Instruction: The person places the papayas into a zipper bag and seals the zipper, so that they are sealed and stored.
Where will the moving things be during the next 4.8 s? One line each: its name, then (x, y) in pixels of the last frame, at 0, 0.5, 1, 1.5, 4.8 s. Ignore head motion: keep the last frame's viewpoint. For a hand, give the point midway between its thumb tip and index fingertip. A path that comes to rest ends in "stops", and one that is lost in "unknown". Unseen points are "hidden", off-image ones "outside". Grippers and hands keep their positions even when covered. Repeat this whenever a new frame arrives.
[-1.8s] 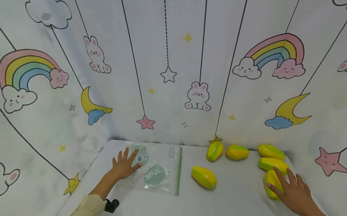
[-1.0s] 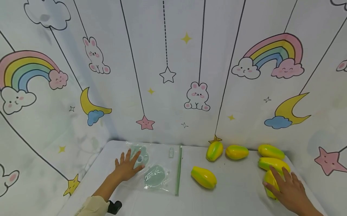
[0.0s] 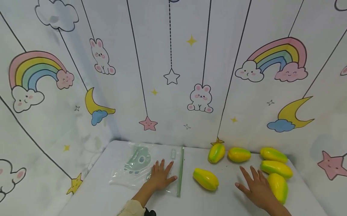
clear zipper bag with green print: (149, 169) (149, 169) (148, 167) (146, 167) (154, 160)
left hand: (175, 171) (186, 173) (179, 169) (173, 169) (173, 167)
right hand: (240, 177) (235, 180) (234, 180) (228, 177) (170, 177)

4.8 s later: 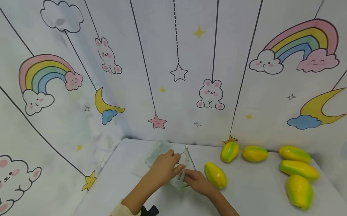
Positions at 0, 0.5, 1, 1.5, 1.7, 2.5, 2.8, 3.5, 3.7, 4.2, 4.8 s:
yellow-green papaya: (216, 175) (216, 175) (216, 175) (216, 175) (216, 175) (215, 172) (220, 176) (227, 166) (225, 166) (213, 167) (197, 171)
left hand: (182, 168) (184, 174) (184, 185) (179, 184) (179, 184) (173, 178) (172, 179) (172, 177) (173, 177) (177, 181) (179, 184)
right hand: (180, 178) (181, 186) (182, 187) (181, 186) (179, 185) (214, 170) (218, 173) (227, 161) (225, 160) (213, 161) (200, 162)

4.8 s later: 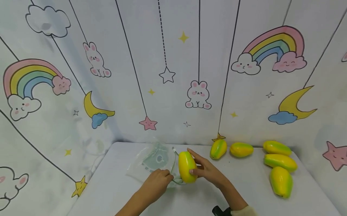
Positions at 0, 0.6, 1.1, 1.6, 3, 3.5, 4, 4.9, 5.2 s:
clear zipper bag with green print: (157, 164) (159, 165) (156, 165) (155, 166) (160, 179) (160, 177) (161, 178) (158, 179) (158, 178)
yellow-green papaya: (187, 167) (186, 172) (183, 170) (181, 172) hidden (141, 181) stops
left hand: (171, 181) (173, 187) (175, 185) (178, 182) (190, 188) (195, 193) (187, 187) (191, 190) (192, 191)
right hand: (189, 160) (188, 164) (182, 165) (181, 168) unknown

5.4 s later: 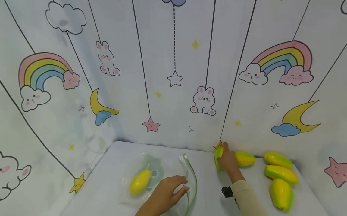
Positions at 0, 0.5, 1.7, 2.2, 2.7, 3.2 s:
yellow-green papaya: (220, 158) (218, 160) (219, 164) (211, 162) (204, 167) (200, 171)
left hand: (190, 188) (185, 183) (188, 191) (189, 183) (185, 174) (188, 176)
right hand: (224, 153) (220, 158) (221, 162) (213, 159) (207, 163) (202, 167)

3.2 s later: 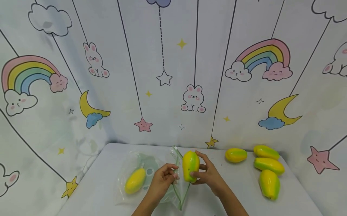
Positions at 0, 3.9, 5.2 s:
clear zipper bag with green print: (153, 178) (158, 185) (157, 188)
yellow-green papaya: (191, 167) (148, 178) (148, 178)
left hand: (179, 172) (182, 195) (183, 205)
right hand: (193, 163) (270, 180) unknown

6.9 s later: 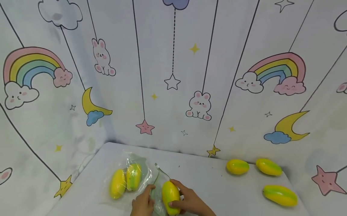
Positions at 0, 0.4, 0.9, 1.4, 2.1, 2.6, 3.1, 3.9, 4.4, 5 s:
clear zipper bag with green print: (138, 184) (147, 167) (154, 161) (153, 161) (155, 163) (160, 166) stops
yellow-green papaya: (171, 198) (173, 186) (184, 166) (184, 164) hidden hidden (165, 162) stops
yellow-green papaya: (280, 196) (280, 196) (280, 196) (280, 196) (280, 196) (280, 196) (280, 196) (276, 193) (275, 192) (256, 183)
left hand: (157, 194) (166, 178) (172, 158) (180, 158) (187, 160) (192, 167) (188, 168) (178, 172) (178, 177) (176, 175)
right hand: (171, 192) (174, 180) (185, 161) (184, 160) (180, 163) unknown

